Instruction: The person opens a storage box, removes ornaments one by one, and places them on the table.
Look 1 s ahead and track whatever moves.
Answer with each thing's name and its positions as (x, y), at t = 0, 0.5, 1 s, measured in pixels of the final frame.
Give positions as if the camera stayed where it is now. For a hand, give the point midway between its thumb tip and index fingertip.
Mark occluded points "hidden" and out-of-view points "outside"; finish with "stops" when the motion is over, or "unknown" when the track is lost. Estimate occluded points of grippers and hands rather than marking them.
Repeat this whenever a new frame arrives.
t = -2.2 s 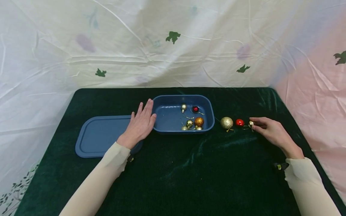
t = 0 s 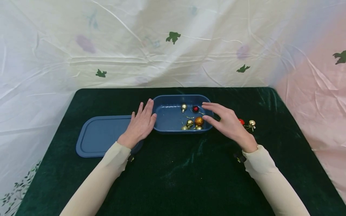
right hand: (204, 113) (189, 109) (183, 108)

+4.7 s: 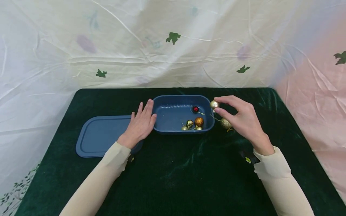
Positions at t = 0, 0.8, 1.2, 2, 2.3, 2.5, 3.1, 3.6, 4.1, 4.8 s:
pale matte gold ornament: (214, 104) (228, 122) (226, 130) (224, 135) stops
right hand: (216, 106) (229, 124) (227, 131) (225, 136) (224, 136) (224, 136) (227, 129) (213, 123) (195, 120) (184, 121)

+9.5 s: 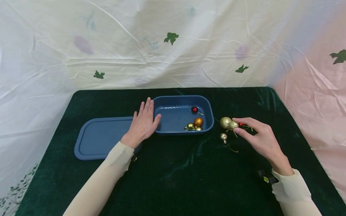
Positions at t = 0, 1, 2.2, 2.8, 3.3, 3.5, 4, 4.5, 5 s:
small gold glitter ornament: (234, 125) (235, 133) (232, 135) (231, 136) (231, 136) (231, 136) hidden hidden hidden
right hand: (235, 125) (236, 133) (233, 135) (236, 133) (230, 125) (225, 121) (208, 113) (192, 107) (186, 106)

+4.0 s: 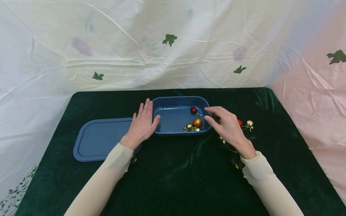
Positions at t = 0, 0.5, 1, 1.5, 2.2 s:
small dark red ornament: (194, 110) (194, 110) (194, 110) (181, 114) hidden
right hand: (206, 114) (191, 107) (185, 107) (176, 112) unknown

